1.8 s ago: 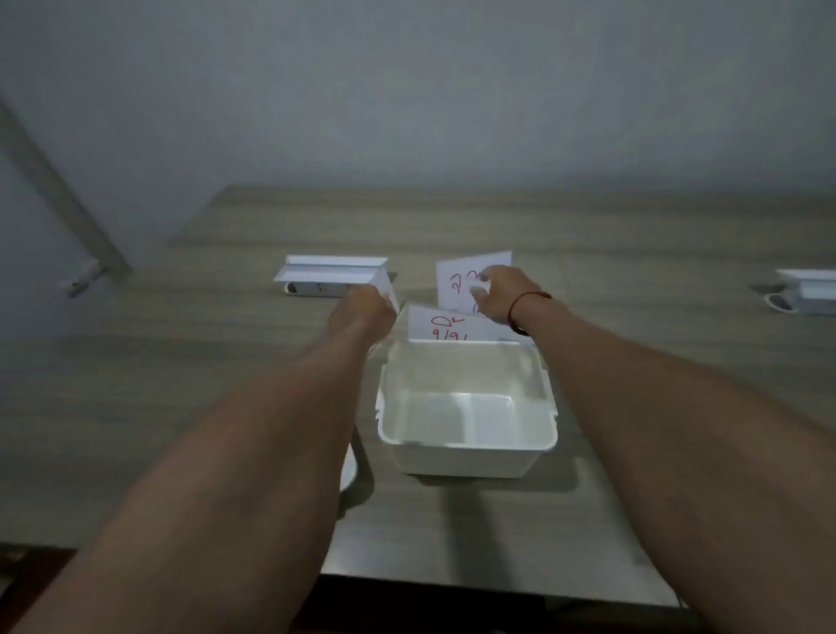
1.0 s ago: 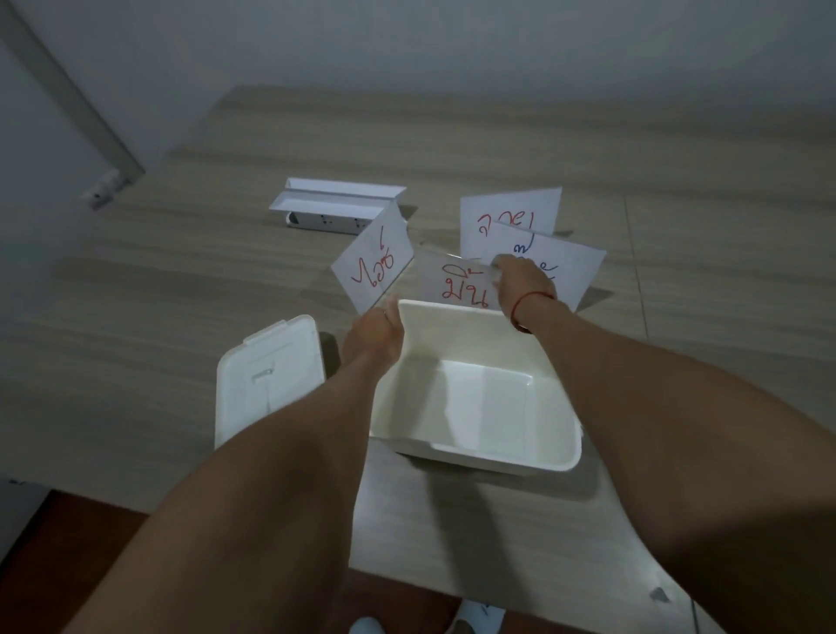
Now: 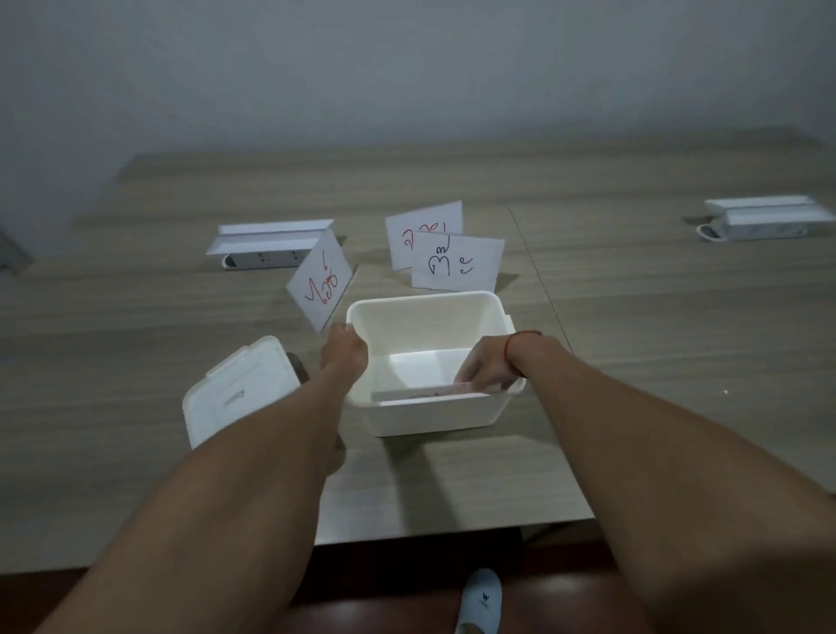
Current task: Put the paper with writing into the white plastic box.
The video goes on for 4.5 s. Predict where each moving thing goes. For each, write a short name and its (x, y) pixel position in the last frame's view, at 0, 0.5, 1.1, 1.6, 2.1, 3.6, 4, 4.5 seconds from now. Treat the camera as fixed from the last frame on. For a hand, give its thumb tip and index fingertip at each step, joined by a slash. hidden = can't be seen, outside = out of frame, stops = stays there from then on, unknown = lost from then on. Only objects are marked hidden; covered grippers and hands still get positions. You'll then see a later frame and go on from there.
white plastic box: (432, 363) (438, 359) (444, 352) (445, 354) (441, 355) (416, 288) stops
paper with dark blue writing: (457, 263) (457, 254) (455, 254) (441, 261) (437, 222) (419, 307) stops
paper with red writing ไอซ์: (320, 280) (320, 280) (320, 280) (320, 280) (320, 280) (320, 280) (323, 257) (345, 192)
left hand: (346, 325)/(347, 332) (353, 300)/(342, 317) (360, 284)/(351, 307) (360, 285)/(348, 306) (362, 307)/(351, 314) (341, 258)/(345, 273) (309, 266)/(302, 272) (320, 202)/(313, 199)
right hand: (473, 392)/(455, 391) (460, 283)/(466, 282) (450, 258)/(460, 230) (454, 254)/(449, 251) (452, 186)/(446, 185) (472, 262)/(466, 254) (473, 259)/(464, 233) (474, 264)/(484, 250)

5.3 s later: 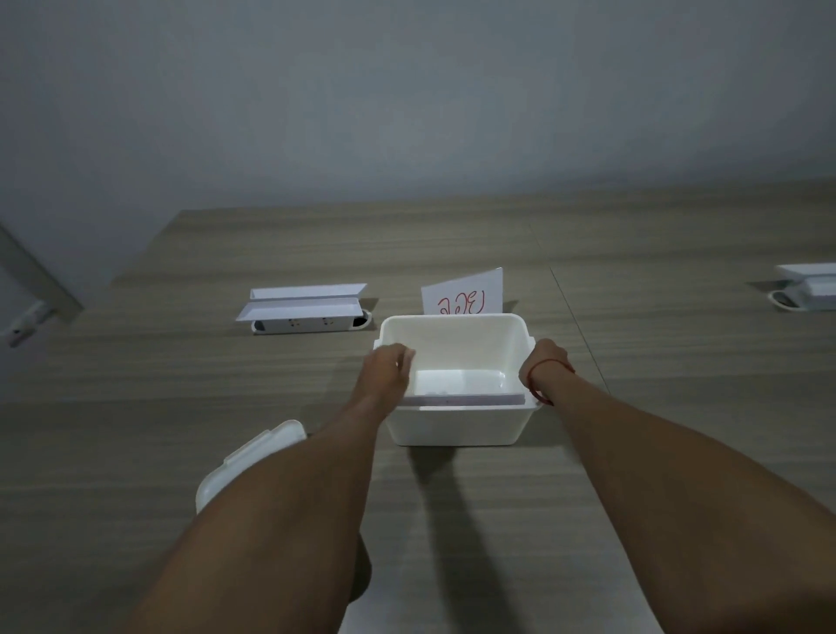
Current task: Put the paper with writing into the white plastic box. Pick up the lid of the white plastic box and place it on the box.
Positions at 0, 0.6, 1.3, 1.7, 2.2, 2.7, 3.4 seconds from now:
white plastic box: (457, 379) (471, 335) (478, 313) (483, 325) (470, 366) (458, 374) (393, 419)
paper with red writing จอย: (462, 297) (462, 297) (451, 301) (470, 262) (456, 319) (461, 383) hidden
left hand: (408, 353)/(407, 368) (388, 325)/(376, 326) (386, 300)/(384, 322) (389, 314)/(385, 324) (378, 363)/(376, 362) (373, 347)/(366, 358) (187, 432)/(172, 452)
right hand: (535, 371)/(534, 359) (511, 315)/(519, 309) (473, 283)/(465, 281) (476, 242)/(467, 237) (457, 285)/(451, 284) (450, 337)/(452, 330) (275, 399)/(291, 379)

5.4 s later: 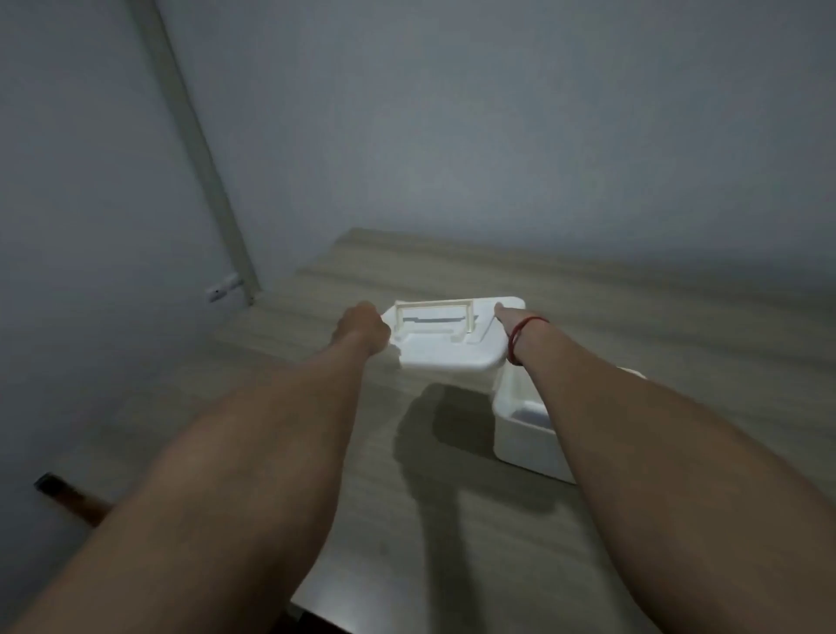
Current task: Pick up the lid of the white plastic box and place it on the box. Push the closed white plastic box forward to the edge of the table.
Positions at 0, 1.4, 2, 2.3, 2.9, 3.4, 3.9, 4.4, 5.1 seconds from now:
white plastic box: (542, 425) (601, 410) (592, 411) (589, 412) (590, 409) (590, 405) (589, 408) (576, 402) (576, 369)
white plastic lid with handle: (448, 332) (576, 395) (575, 397) (573, 397) (575, 397) (574, 392) (575, 392) (569, 386) (566, 354)
left hand: (375, 329)/(370, 324) (510, 365)/(494, 371) (512, 367)/(488, 377) (519, 367)/(491, 385) (508, 368)/(501, 385) (508, 364)/(497, 356) (541, 363)/(497, 368) (527, 373)/(492, 361) (525, 358)/(491, 355)
right hand: (493, 303)/(508, 323) (648, 395)/(654, 392) (639, 396)/(654, 413) (636, 389)/(649, 422) (647, 397)/(661, 425) (647, 396)/(657, 410) (616, 380)/(651, 403) (612, 394)/(645, 403) (609, 374)/(642, 379)

